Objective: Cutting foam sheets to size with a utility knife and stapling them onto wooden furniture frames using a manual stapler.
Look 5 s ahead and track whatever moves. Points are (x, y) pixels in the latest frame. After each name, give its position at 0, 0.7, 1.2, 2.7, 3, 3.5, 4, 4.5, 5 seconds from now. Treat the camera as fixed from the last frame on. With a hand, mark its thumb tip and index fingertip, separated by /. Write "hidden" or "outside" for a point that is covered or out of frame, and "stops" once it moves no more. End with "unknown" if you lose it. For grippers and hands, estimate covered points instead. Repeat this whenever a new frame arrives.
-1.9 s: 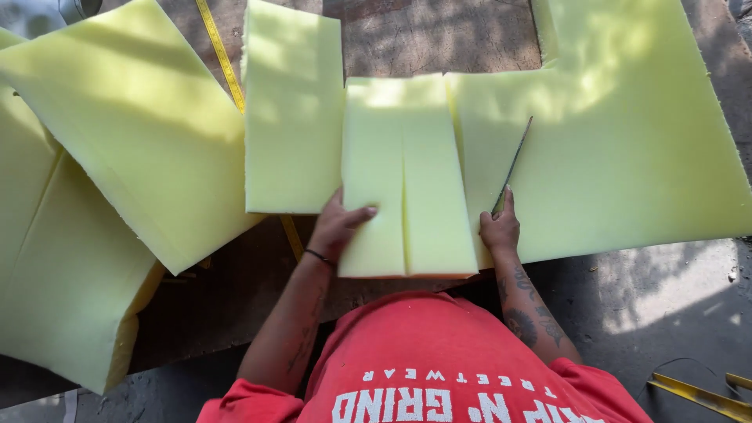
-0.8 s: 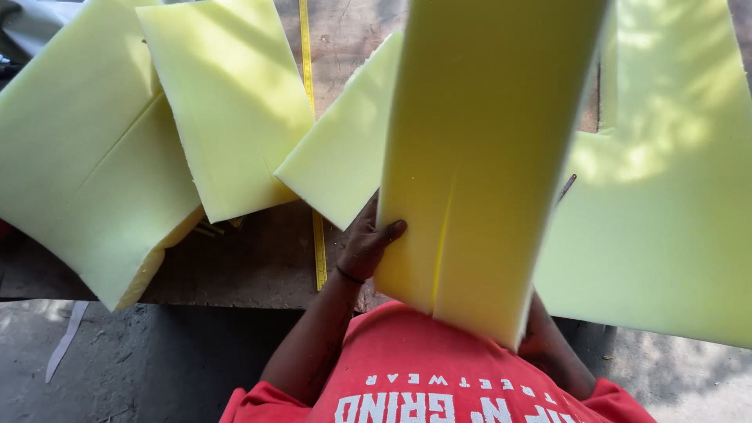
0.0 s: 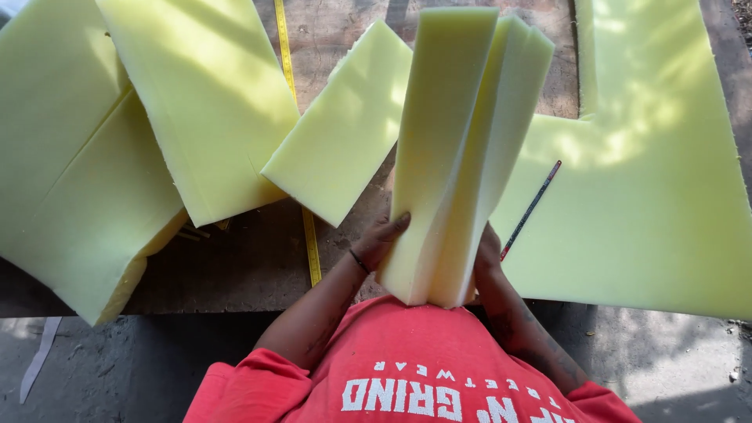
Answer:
yellow foam block with a slit: (458, 159) (345, 117) (123, 95) (104, 166) hidden hidden hidden hidden hidden
small yellow foam rectangle: (341, 123) (341, 123) (192, 53) (119, 136) hidden hidden hidden hidden hidden
medium yellow foam sheet: (202, 103) (202, 103) (270, 140) (148, 149) (148, 149) (148, 149) hidden hidden hidden
large yellow foam sheet: (635, 200) (635, 200) (635, 200) (635, 200) (635, 200) (629, 199) (547, 194) (576, 186) (571, 194)
thin dark cutting blade: (531, 209) (531, 209) (531, 209) (531, 209) (531, 209) (581, 182) (652, 137) (669, 83) (655, 93)
left hand: (414, 211)/(415, 201) (326, 154)/(313, 145) (178, 140)/(165, 142) (95, 193)/(60, 204) (358, 188)/(350, 181) (493, 252)/(459, 222) (415, 220)/(384, 199) (581, 138)/(591, 105) (571, 153)/(570, 114)
right hand: (505, 210)/(483, 202) (484, 245)/(479, 236) (481, 247)/(477, 240) (523, 291)/(525, 285) (526, 231)/(542, 228) (506, 221)/(524, 192) (614, 190)/(613, 178) (596, 121)/(588, 115) (589, 131)/(588, 135)

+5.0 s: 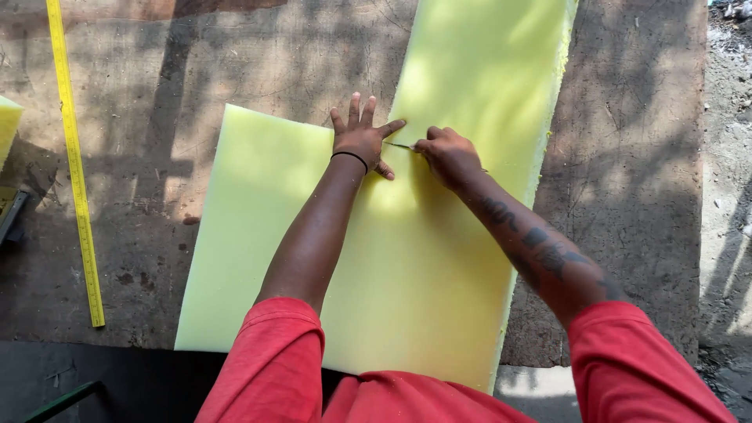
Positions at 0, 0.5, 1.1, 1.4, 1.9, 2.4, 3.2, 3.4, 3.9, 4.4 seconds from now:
large yellow foam sheet: (382, 235) (384, 245) (374, 240) (375, 244) (383, 240) (375, 240) (376, 247) (363, 242) (310, 212) (193, 224)
thin dark cutting blade: (402, 146) (587, 178) (538, 137) (421, 148) (411, 138) (405, 142) (711, 183) (707, 192) (696, 222) (684, 255)
long yellow foam slab: hidden hidden hidden hidden hidden hidden hidden hidden (604, 28) (656, 129)
left hand: (394, 179)/(403, 123) (395, 180)/(401, 121) (450, 166)/(440, 148) (408, 169)/(406, 126) (402, 182)/(410, 125) (408, 145)/(412, 130) (399, 182)/(408, 128) (469, 218)/(463, 176) (475, 296)/(503, 251) (175, 198)/(111, 136)
right hand: (422, 149)/(421, 154) (602, 183)/(589, 181) (590, 159)/(578, 148) (455, 151)/(442, 152) (439, 143)/(430, 143) (419, 148)/(409, 150) (749, 202)/(736, 189) (644, 173)/(655, 163) (619, 24)/(640, 21) (731, 238)/(732, 208)

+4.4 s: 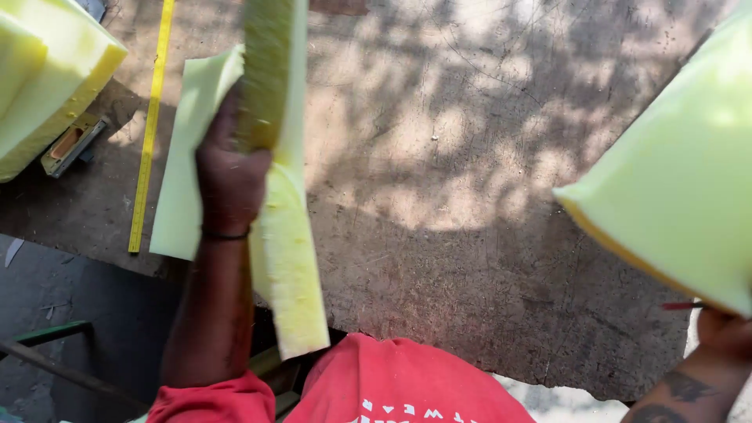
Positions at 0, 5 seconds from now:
large yellow foam sheet: (259, 176) outside
left hand: (265, 145)/(239, 82) outside

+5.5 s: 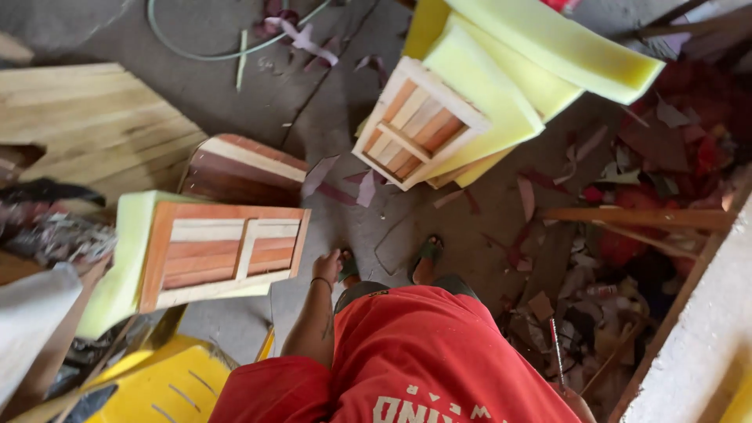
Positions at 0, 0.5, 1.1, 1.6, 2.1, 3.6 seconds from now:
thin dark cutting blade: hidden (569, 322) (495, 87) (415, 117) (260, 263) hidden
pale-framed slatted wooden panel: (417, 123) (415, 119) (390, 151) (369, 208) (314, 275) (293, 222)
yellow foam pad: (493, 100) (493, 100) (461, 103) (423, 143) (282, 266) (213, 182)
wooden plank box frame: (452, 176) (452, 176) (452, 176) (452, 176) (452, 176) (473, 91)
left hand: (339, 246)/(342, 253) (454, 106)/(435, 124) (425, 140)/(404, 164) (394, 196)/(383, 205) (327, 256)/(325, 261) (396, 214)/(378, 218)

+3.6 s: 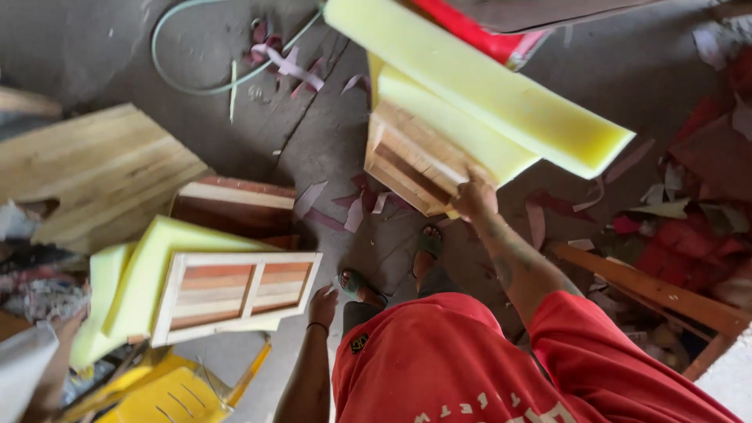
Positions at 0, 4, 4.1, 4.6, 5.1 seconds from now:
wooden plank box frame: (417, 162) outside stops
left hand: (343, 282)/(332, 280) outside outside outside outside

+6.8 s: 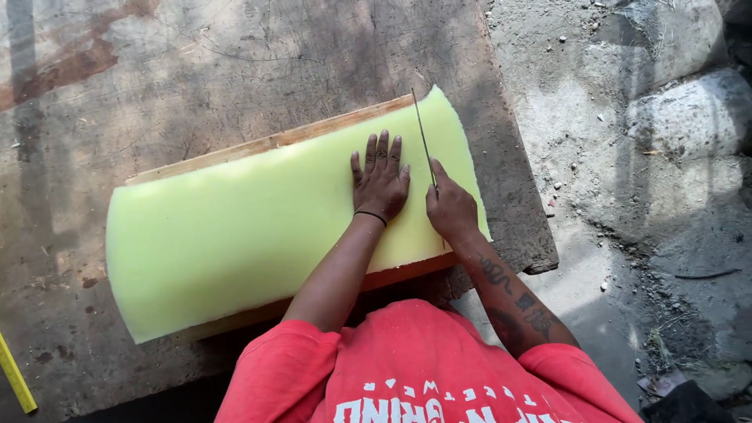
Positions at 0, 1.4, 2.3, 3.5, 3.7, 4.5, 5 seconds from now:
thin dark cutting blade: (424, 141) (449, 240) (486, 134) (528, 137) (502, 147) (448, 141) (409, 137)
long yellow foam slab: (294, 217) (298, 215) (292, 218) (319, 206) (316, 205) (299, 219) (293, 218)
narrow yellow foam strip: hidden hidden hidden (532, 124) (507, 113) (475, 147) (459, 137)
left hand: (407, 167)/(398, 139) (409, 163)/(402, 135) (439, 235)/(416, 169) (178, 256)/(164, 272) (178, 257)/(181, 273) (158, 263)/(160, 277) (163, 244)/(126, 243)
right hand: (435, 187)/(432, 156) (457, 277)/(454, 250) (476, 188)/(491, 171) (509, 161)/(542, 146) (499, 175)/(522, 147) (490, 171)/(503, 164) (429, 175)/(440, 155)

